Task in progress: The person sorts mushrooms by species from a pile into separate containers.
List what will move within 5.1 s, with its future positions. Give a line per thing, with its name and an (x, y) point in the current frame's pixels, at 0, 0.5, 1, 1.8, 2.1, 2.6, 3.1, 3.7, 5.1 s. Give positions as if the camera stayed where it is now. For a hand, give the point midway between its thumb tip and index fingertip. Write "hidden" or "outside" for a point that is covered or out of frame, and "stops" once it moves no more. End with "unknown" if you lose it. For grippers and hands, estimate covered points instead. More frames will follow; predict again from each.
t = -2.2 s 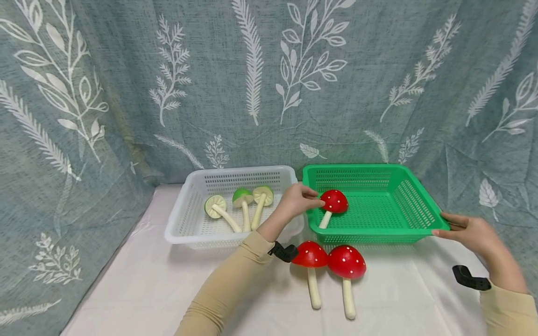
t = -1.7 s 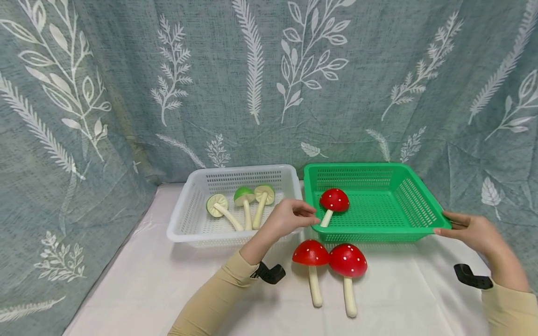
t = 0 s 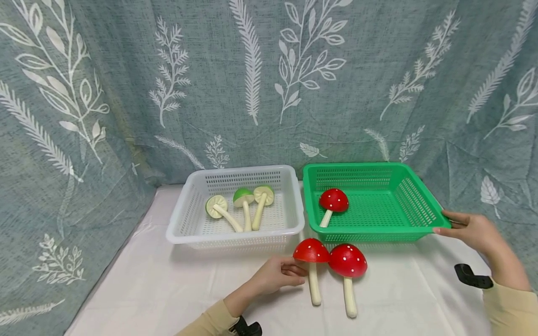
large orange-red toy mushroom: (312, 262) (313, 260) (311, 260) (330, 254) (335, 239) (337, 215) (341, 205) (343, 196) (389, 208)
left hand: (295, 271) (301, 268) (298, 265) (315, 259) (318, 246) (319, 226) (324, 214) (326, 204) (329, 205)

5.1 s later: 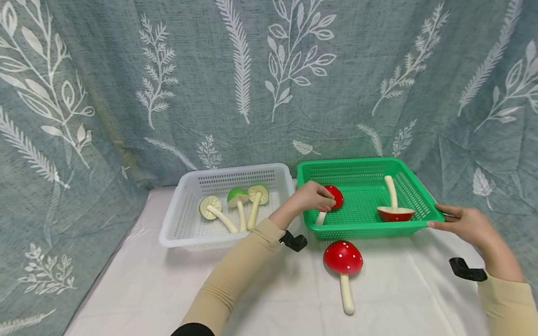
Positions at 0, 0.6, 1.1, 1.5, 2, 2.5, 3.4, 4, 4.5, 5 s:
large deep red toy mushroom: (344, 269) (344, 269) (344, 269) (344, 269) (344, 269) (349, 267) (348, 266) (347, 263) (353, 261) (362, 240)
left hand: (323, 202) (322, 229) (316, 254) (315, 274) (322, 277) (334, 276) (335, 272) (331, 270) (336, 267) (342, 246)

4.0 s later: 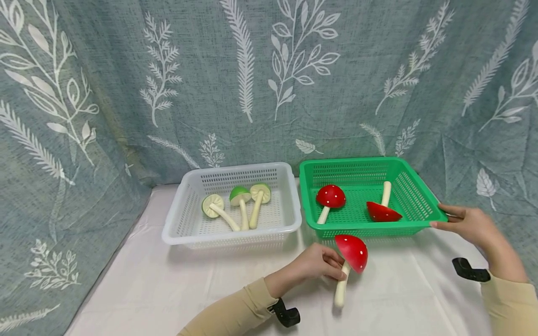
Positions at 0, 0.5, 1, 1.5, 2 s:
large deep red toy mushroom: (349, 262) (355, 260) (364, 239) (358, 207) (356, 190)
left hand: (333, 269) (338, 267) (344, 245) (341, 212) (339, 195)

